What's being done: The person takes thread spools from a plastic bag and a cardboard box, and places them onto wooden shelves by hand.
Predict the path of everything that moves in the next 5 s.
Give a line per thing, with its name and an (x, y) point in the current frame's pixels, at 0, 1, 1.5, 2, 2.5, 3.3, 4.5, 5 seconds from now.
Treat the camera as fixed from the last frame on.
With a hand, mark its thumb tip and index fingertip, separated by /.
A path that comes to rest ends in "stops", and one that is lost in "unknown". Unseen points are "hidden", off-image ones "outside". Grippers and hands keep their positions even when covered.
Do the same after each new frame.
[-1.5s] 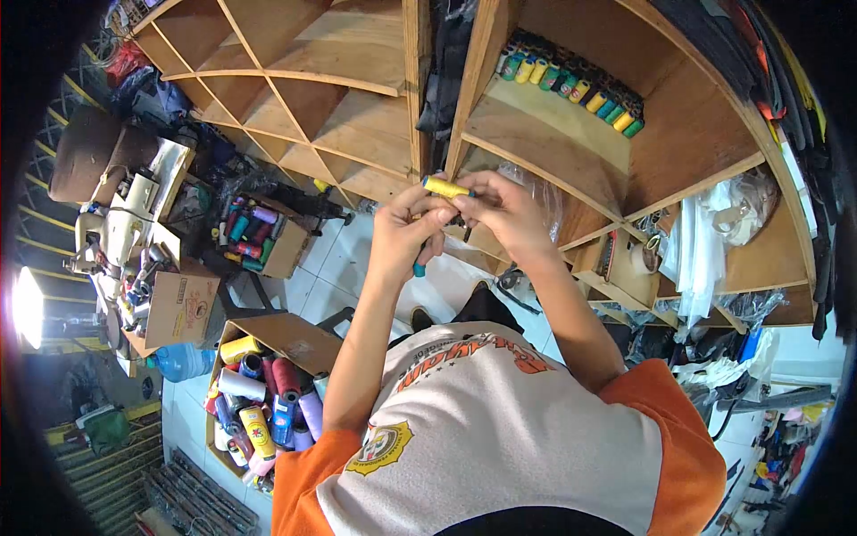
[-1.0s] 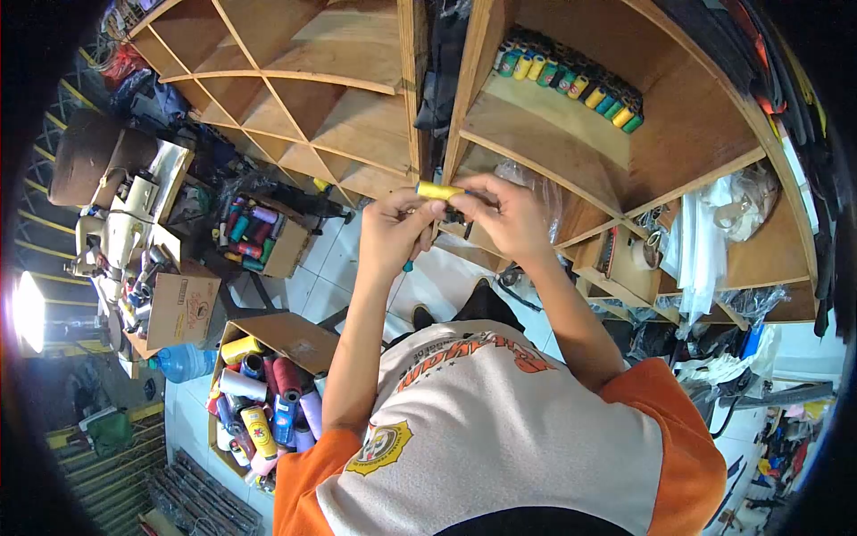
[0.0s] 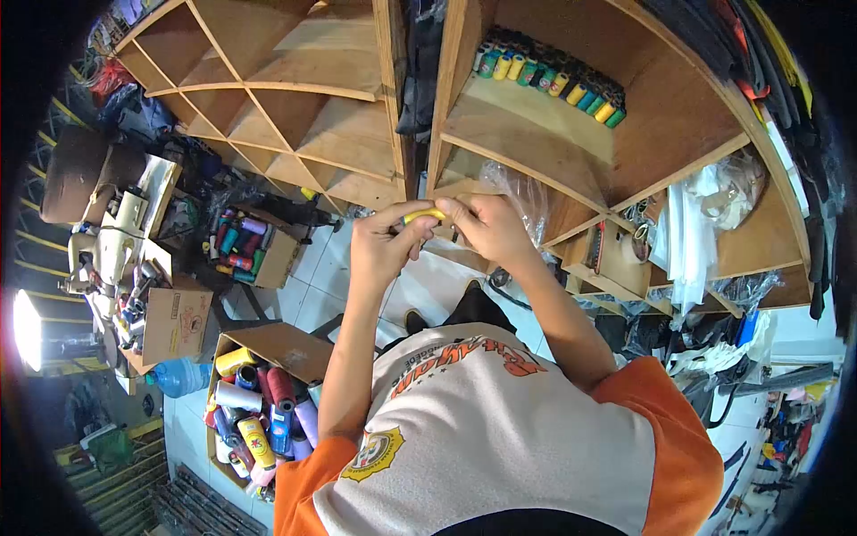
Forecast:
small yellow thread spool: (424, 214) (534, 68) (520, 65) hidden hidden hidden hidden hidden
small teal thread spool: (398, 270) (410, 266) (394, 263) (401, 253) (439, 187) hidden hidden hidden
left hand: (432, 218)/(430, 208) (399, 221)/(414, 217) (381, 222)/(392, 216) (388, 214)/(398, 206) (425, 151)/(437, 137) (397, 215)/(396, 203) (376, 249)/(381, 233) (264, 426)/(259, 419)
right hand: (437, 201)/(445, 216) (529, 66)/(533, 62) (517, 68)/(522, 64) (498, 88)/(508, 91) (451, 208)/(451, 186) (526, 90)/(529, 87) (498, 93)/(504, 94) (328, 384)/(308, 375)

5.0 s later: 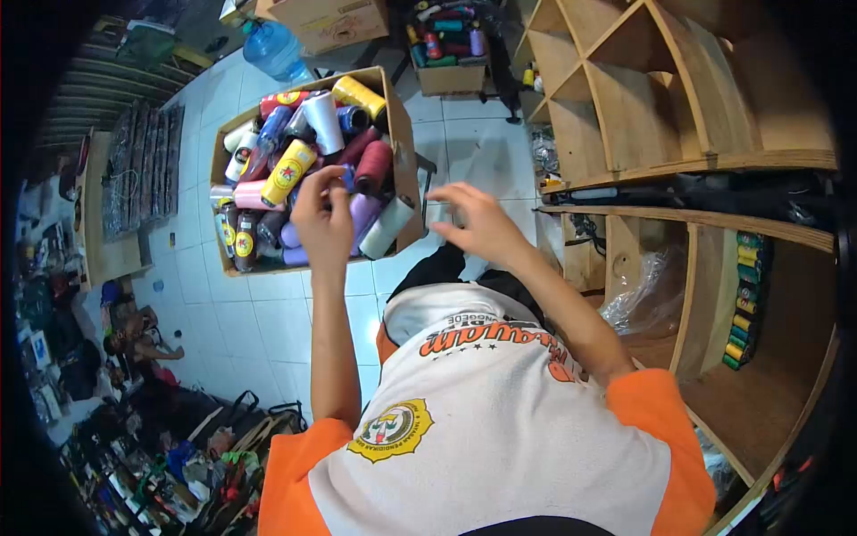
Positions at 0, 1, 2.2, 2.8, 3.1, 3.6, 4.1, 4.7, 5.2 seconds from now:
large light blue thread spool: (387, 228) (558, 221) (777, 268) (796, 294) (796, 294) (796, 294) hidden hidden hidden
large dark red thread spool: (374, 166) (354, 134) (620, 264) (641, 261) (685, 259) (750, 244) stops
left hand: (337, 182)/(341, 171) (328, 135)/(322, 115) (658, 249)/(647, 254) (666, 253)/(661, 248) (699, 269)/(702, 239) (652, 257)/(659, 218) (575, 212)/(578, 196) (380, 227)/(355, 194) (367, 230)/(349, 195)
right hand: (438, 229)/(433, 201) (574, 242)/(575, 210) (762, 240)/(776, 251) (709, 259)/(716, 251) (669, 279)/(686, 261) (734, 239)/(745, 254) (727, 241)/(743, 260) (483, 208)/(494, 184) (428, 229)/(433, 201)

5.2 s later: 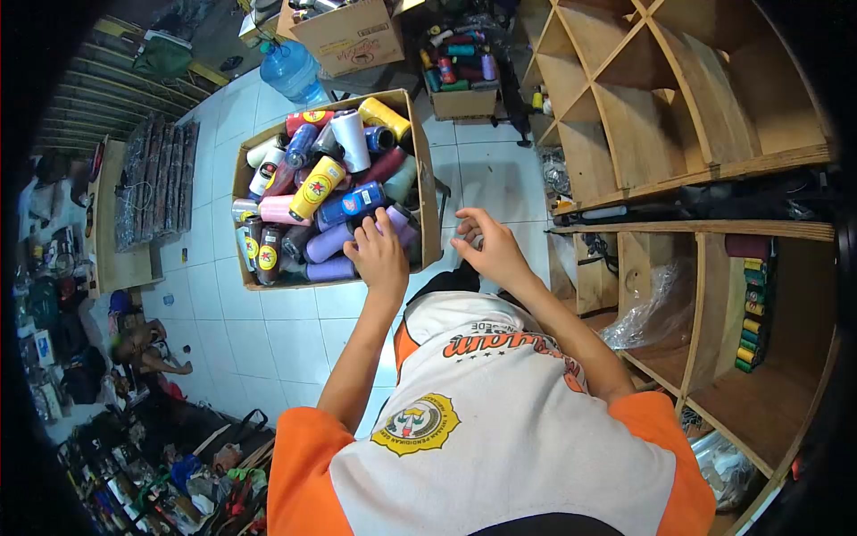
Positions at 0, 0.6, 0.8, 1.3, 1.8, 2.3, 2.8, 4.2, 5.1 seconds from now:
large purple thread spool: (406, 236) (440, 240) (479, 241) (523, 241) (519, 246) (519, 248) (603, 283) (746, 251) (739, 248)
large purple thread spool: (392, 221) (411, 224) (459, 225) (501, 220) (498, 226) (498, 229) (620, 266) (645, 274) (681, 296)
large purple thread spool: (329, 243) (329, 243) (329, 243) (341, 237) (337, 251) (323, 246) (582, 241) (603, 252) (653, 281)
left hand: (393, 247)/(377, 211) (446, 256)/(406, 203) (481, 272)/(443, 191) (346, 247)/(334, 226) (341, 265)/(334, 234) (323, 248)/(317, 218) (582, 285)/(596, 214) (604, 235)/(614, 220) (653, 264)/(651, 242)
right hand: (455, 244)/(460, 217) (441, 261)/(432, 214) (463, 243)/(455, 214) (515, 222)/(510, 210) (512, 230)/(507, 221) (511, 234)/(503, 222) (593, 272)/(598, 251) (744, 243)/(765, 262) (720, 259)/(733, 268)

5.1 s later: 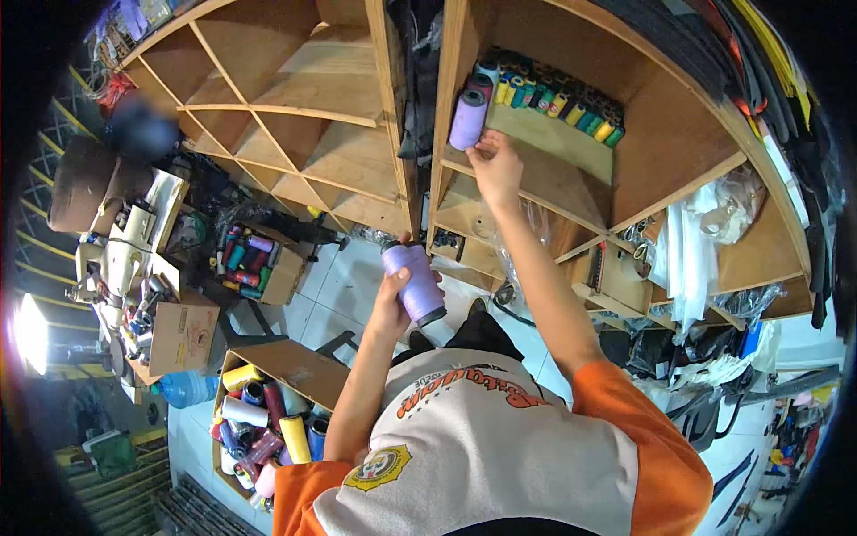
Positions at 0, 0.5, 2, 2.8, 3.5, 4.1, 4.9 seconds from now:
large purple thread spool: (423, 275) (456, 270) (523, 76) (523, 76) hidden hidden hidden
large purple thread spool: (412, 284) (433, 248) (432, 246) (504, 104) stops
large purple thread spool: hidden hidden hidden hidden (309, 485) (323, 478) (325, 478)
mustard yellow thread spool: (248, 481) (248, 481) (248, 481) (248, 481) (248, 481) (248, 481) (278, 461)
left hand: (404, 270)/(408, 239) (445, 239)/(420, 212) (429, 225)/(417, 203) (396, 273)/(357, 245) (298, 425)/(297, 417) (322, 480)/(309, 475) (328, 488)/(319, 471)
right hand: (469, 149)/(486, 134) (440, 277)/(449, 256) (459, 243)/(460, 220) (496, 124)/(514, 107) (391, 302)/(388, 295) (339, 428)/(324, 419) (320, 423)/(310, 404)

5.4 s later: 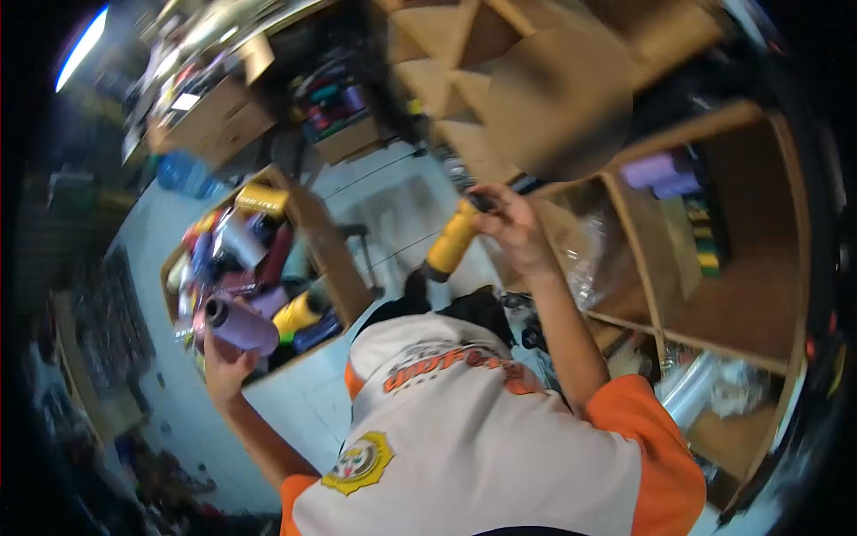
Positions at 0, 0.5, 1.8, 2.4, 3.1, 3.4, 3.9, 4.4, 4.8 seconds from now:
large purple thread spool: (242, 326) (583, 273) (667, 254) (697, 201) stops
mustard yellow thread spool: (453, 239) (682, 231) (666, 194) stops
plastic-wrapped blue thread spool: (202, 259) (202, 259) (202, 259) (202, 259) (202, 259) (201, 255) (193, 273) (356, 228) (400, 201)
left hand: (258, 352)/(229, 303) (556, 299)/(579, 247) (616, 283)/(635, 233) (547, 245)/(550, 195) (311, 225)/(305, 209) (204, 265)/(182, 263) (189, 274)/(168, 274) (238, 218)/(237, 222) (248, 228)/(217, 231)
right hand: (477, 220)/(472, 190) (695, 233)/(709, 223) (651, 261)/(653, 261) (686, 203)/(692, 210) (642, 223)/(636, 217) (572, 200)/(566, 194) (423, 234)/(418, 220) (355, 233)/(335, 214) (413, 196)/(367, 185)

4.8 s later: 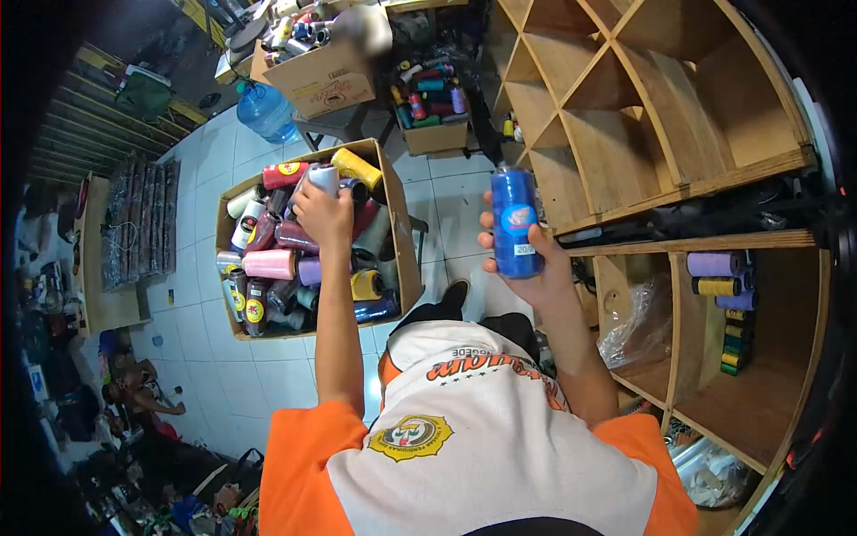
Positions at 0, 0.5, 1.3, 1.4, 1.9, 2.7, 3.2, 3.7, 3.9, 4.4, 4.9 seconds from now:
plastic-wrapped blue thread spool: (514, 222) (608, 205) (689, 122) (694, 103) (671, 133) (619, 117) (626, 100) (615, 109) (636, 108) (641, 120) (745, 136)
large white thread spool: (321, 184) (372, 157) (658, 63) (669, 71) (746, 150) (750, 176) (752, 168) stops
large yellow labeled thread spool: (366, 285) (366, 285) (366, 285) (366, 285) (366, 285) (366, 285) (366, 285) (366, 285) (366, 285) (367, 290) (464, 239)
left hand: (339, 188)/(307, 180) (353, 153)/(375, 143) (668, 36)/(667, 53) (686, 49)/(683, 67) (754, 152)/(759, 147) (742, 183)/(748, 170) (744, 144)/(743, 142) (583, 115)/(609, 144) (617, 118)/(639, 135) (632, 128)/(651, 148) (745, 146)/(747, 140)
right hand: (541, 225)/(491, 197) (614, 212)/(582, 195) (691, 149)/(672, 131) (699, 135)/(677, 115) (658, 159)/(648, 158) (596, 129)/(592, 147) (600, 109)/(608, 141) (583, 113)/(596, 153) (546, 128)/(567, 165) (367, 274)/(369, 306) (460, 237)/(464, 273)

